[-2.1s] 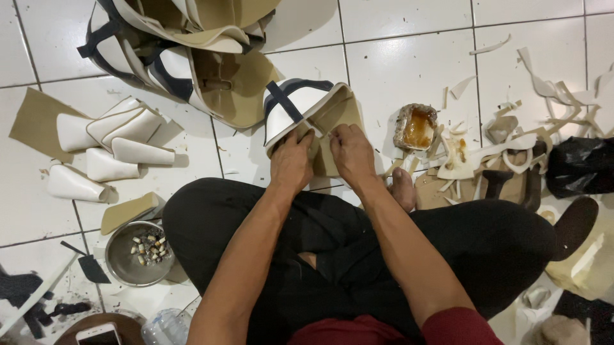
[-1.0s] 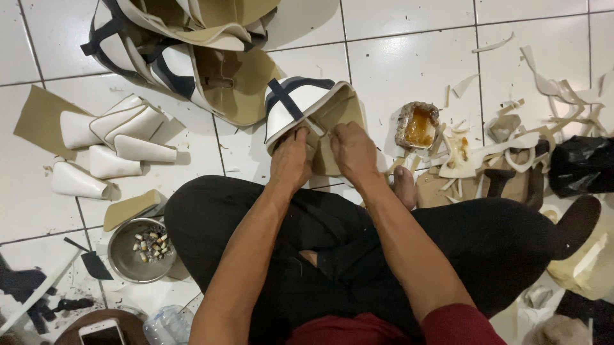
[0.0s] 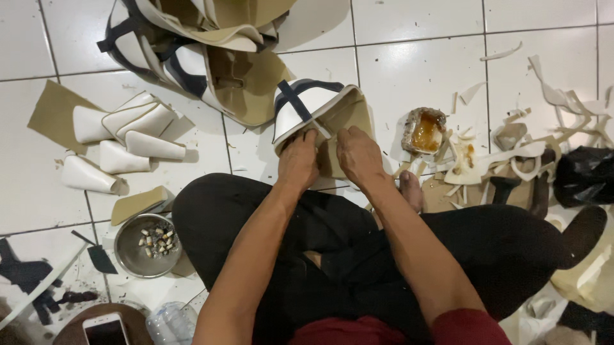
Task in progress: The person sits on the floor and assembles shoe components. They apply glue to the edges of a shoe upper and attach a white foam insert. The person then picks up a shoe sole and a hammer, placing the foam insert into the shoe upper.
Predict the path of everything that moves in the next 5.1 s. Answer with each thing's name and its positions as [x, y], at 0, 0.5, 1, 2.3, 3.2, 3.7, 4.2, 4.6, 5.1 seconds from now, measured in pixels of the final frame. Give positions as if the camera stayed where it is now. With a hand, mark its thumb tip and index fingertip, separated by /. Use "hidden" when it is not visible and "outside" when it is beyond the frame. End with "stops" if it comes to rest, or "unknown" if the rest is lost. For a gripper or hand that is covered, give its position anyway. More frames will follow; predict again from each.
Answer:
white and navy shoe upper: [319, 120] [326, 120] [328, 123] [412, 50] stops
white and navy shoe upper: [242, 11] [242, 11] [242, 11] outside [360, 92] [353, 102] stops
white and navy shoe upper: [200, 29] [200, 29] [200, 29] [200, 29] [200, 29] [200, 29] [200, 29] [200, 29] outside
left hand: [311, 158]/[315, 132] [308, 165]/[314, 139] [295, 148]/[270, 134] outside [326, 61]/[330, 69] outside outside outside [239, 15]/[225, 7]
right hand: [343, 143]/[344, 145] [343, 159]/[347, 152] [401, 209]/[400, 206] [359, 185]/[359, 189] stops

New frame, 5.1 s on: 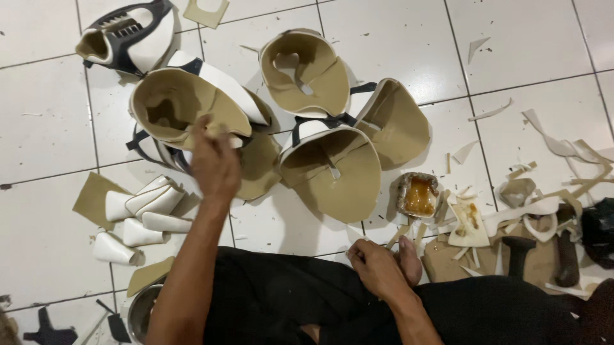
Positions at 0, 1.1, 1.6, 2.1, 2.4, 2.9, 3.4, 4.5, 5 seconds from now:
white and navy shoe upper: [187, 107] [269, 118] [270, 103] stops
white and navy shoe upper: [129, 38] [129, 38] [129, 38] [139, 64] [102, 54] [208, 137] [325, 125] [293, 103] [293, 103]
white and navy shoe upper: [225, 86] [225, 86] [225, 86] [225, 86] [225, 86] [225, 86] [225, 86] [193, 79] [193, 82]
left hand: [221, 126]/[213, 118] [240, 153]/[229, 134] [132, 79]/[103, 61] [131, 94]/[116, 79] [102, 84]/[85, 86] [81, 117]/[127, 109] [274, 68]/[285, 78] [221, 81]/[209, 79] [163, 119]/[158, 113]

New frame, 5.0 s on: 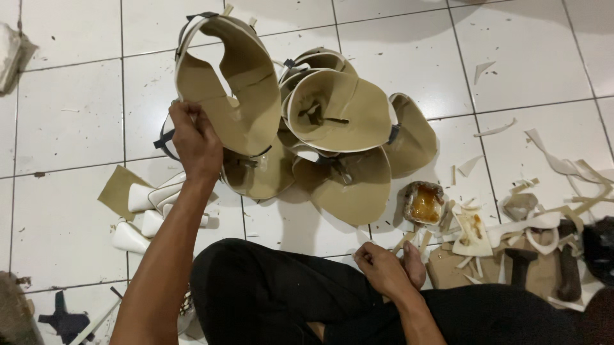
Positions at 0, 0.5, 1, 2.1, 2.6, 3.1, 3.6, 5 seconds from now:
white and navy shoe upper: [227, 84] [352, 81] [360, 95] stops
white and navy shoe upper: [254, 172] [254, 172] [254, 172] [193, 99] [236, 126] stops
left hand: [198, 115]/[195, 109] [319, 114]/[310, 99] [320, 134]/[299, 105] [163, 145]/[157, 134] [318, 235]/[308, 217] [327, 256]/[319, 239] [336, 281]/[336, 267] [347, 275]/[342, 266]
right hand: [356, 256]/[359, 261] [358, 257]/[360, 261] [357, 257]/[359, 259] [355, 258]/[358, 261] [364, 255]/[366, 252] [378, 259]/[376, 249] [371, 274]/[372, 254] [397, 267]/[389, 262]

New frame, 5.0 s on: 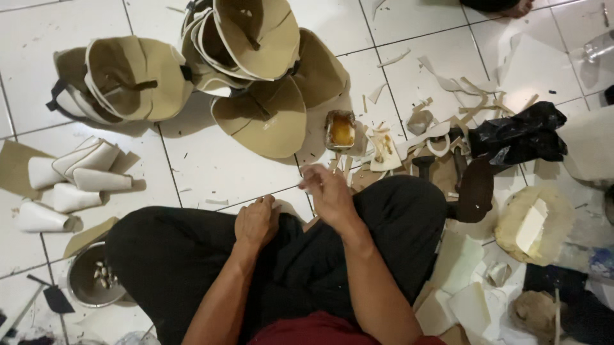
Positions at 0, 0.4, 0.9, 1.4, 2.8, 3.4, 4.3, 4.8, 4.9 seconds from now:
glue-stained white sheet: [384, 149] [384, 149] [384, 149] [384, 149] [401, 115] [386, 116] [385, 102] [385, 107] [389, 104]
left hand: [279, 209]/[273, 202] [280, 202]/[277, 194] [288, 205]/[284, 192] [278, 194]/[268, 190] [268, 188]/[267, 175] [391, 156]/[388, 145] [403, 141]/[407, 128] [409, 147]/[411, 137] [400, 147]/[397, 137]
right hand: [310, 178]/[303, 176] [306, 181]/[298, 163] [292, 202]/[289, 176] [348, 172]/[346, 152] [401, 122]/[413, 105] [376, 130]/[388, 116] [381, 113]/[383, 105] [382, 113]/[388, 104] [389, 109]/[395, 102]

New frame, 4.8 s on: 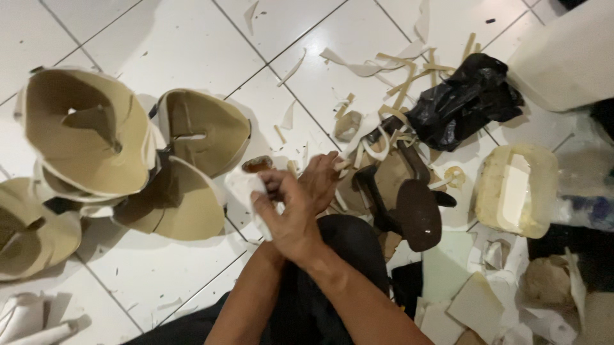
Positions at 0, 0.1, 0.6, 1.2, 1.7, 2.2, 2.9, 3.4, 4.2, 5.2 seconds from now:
small square glue container: [256, 166] [256, 166] [256, 166] [256, 166] [256, 166] [256, 166] [256, 166] [263, 169] [275, 175] [268, 181]
glue-stained white sheet: [248, 195] [253, 189] [264, 184] [252, 192] [257, 188] [260, 198] [274, 206] [264, 177] [269, 163] [282, 167]
left hand: [336, 174]/[336, 161] [332, 171]/[326, 158] [275, 178]/[276, 161] [347, 170]/[335, 155] [302, 169]/[305, 160] [211, 213]/[242, 201] [254, 216]/[253, 215] [244, 185]/[240, 187] [273, 171]/[251, 148] [267, 312]/[270, 289]
right hand: [255, 194]/[262, 174] [261, 186]/[269, 169] [280, 175]/[281, 163] [264, 180]/[267, 165] [269, 178]/[273, 166] [259, 185]/[262, 172] [278, 201]/[282, 192] [270, 166]/[275, 159] [277, 167]/[278, 153] [248, 193]/[265, 158]

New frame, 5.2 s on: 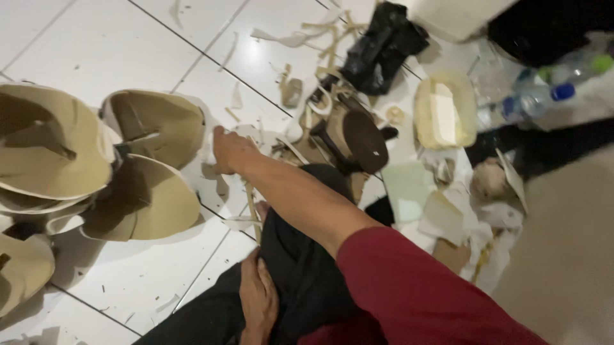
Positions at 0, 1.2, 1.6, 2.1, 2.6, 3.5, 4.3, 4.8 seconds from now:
small square glue container: [230, 155] [420, 184] [403, 191] [403, 191] [403, 191] hidden hidden hidden
glue-stained white sheet: [240, 140] [409, 177] [408, 183] [408, 183] [408, 183] hidden hidden hidden
dark iron cobbler's anvil: [357, 140] [357, 140] [357, 140] [357, 140] [357, 140] [348, 143] [349, 136] [335, 149]
brown cardboard piece: [321, 149] [321, 149] [321, 149] [321, 149] [321, 149] [321, 149] [321, 149] [314, 172]
left hand: [260, 262]/[258, 247] [259, 262]/[260, 248] [251, 258]/[255, 245] [253, 251]/[251, 238] [258, 240]/[240, 223] [290, 206]/[272, 182] [268, 129]/[264, 119] [281, 180]/[273, 175]
right hand: [214, 168]/[222, 134] [396, 194]/[424, 166] [365, 222]/[360, 208] [370, 225]/[370, 227] [388, 255]/[389, 260] [352, 132]/[357, 144] [360, 126]/[356, 137] [333, 133]/[336, 152]

